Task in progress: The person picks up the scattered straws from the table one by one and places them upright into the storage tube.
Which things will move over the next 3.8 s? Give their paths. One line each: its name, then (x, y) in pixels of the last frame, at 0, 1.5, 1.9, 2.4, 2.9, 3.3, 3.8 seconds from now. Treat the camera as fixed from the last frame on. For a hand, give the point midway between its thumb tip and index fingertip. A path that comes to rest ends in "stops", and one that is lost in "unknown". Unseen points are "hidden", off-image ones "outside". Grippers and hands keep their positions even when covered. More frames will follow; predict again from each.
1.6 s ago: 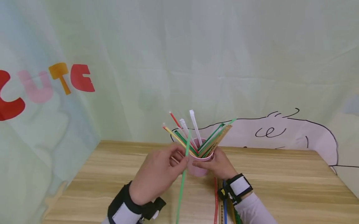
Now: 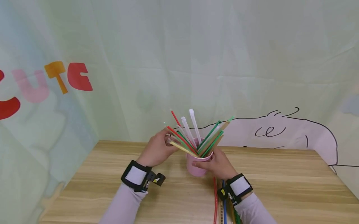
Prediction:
green paper-wrapped straw: (237, 218) (237, 218) (237, 218) (237, 218) (229, 206) (232, 206) (243, 192)
left hand: (173, 141) (200, 152) stops
right hand: (187, 153) (191, 155) (199, 153) (226, 183) (225, 190) (224, 190) (241, 166)

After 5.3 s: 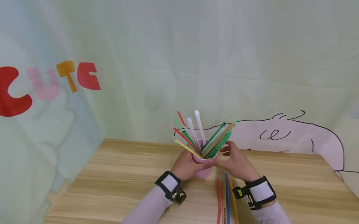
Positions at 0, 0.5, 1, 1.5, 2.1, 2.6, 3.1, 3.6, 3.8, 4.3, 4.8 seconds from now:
red straw in clear wrapper: (219, 202) (219, 202) (219, 202) (219, 202) (218, 204) (208, 201) (192, 189) (175, 140) (174, 133) (183, 136) (186, 135)
left hand: (203, 153) (200, 154) (200, 157) (188, 174) (211, 211) (195, 208) (178, 203) (181, 145) (178, 136) (185, 145) (183, 150)
right hand: (208, 150) (195, 151) (191, 153) (191, 152) (192, 152) (192, 152) (192, 151) (192, 152) (191, 152) (194, 150) (195, 151)

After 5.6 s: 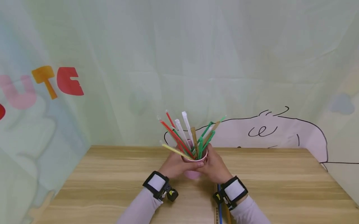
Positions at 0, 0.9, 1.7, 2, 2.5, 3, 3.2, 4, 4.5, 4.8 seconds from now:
orange straw in clear wrapper: (228, 215) (228, 215) (221, 202) (221, 202) (225, 202) (240, 185) (229, 174) (223, 132) (209, 139) (213, 140)
right hand: (188, 154) (198, 154) (218, 195) (216, 195) (216, 195) (231, 167) (230, 147) (223, 126) (205, 138) (204, 142)

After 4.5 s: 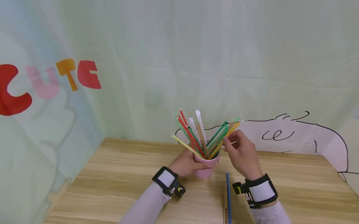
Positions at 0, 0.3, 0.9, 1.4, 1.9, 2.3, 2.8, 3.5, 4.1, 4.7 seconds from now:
brown paper-wrapped straw: (225, 205) (225, 205) (225, 205) (225, 205) (225, 205) (226, 210) (217, 204) (184, 188) (181, 134) (191, 142)
left hand: (204, 155) (204, 155) (203, 155) (203, 156) (188, 173) (215, 211) (206, 209) (179, 190) (175, 132) (189, 142)
right hand: (219, 138) (218, 142) (199, 149) (194, 154) stops

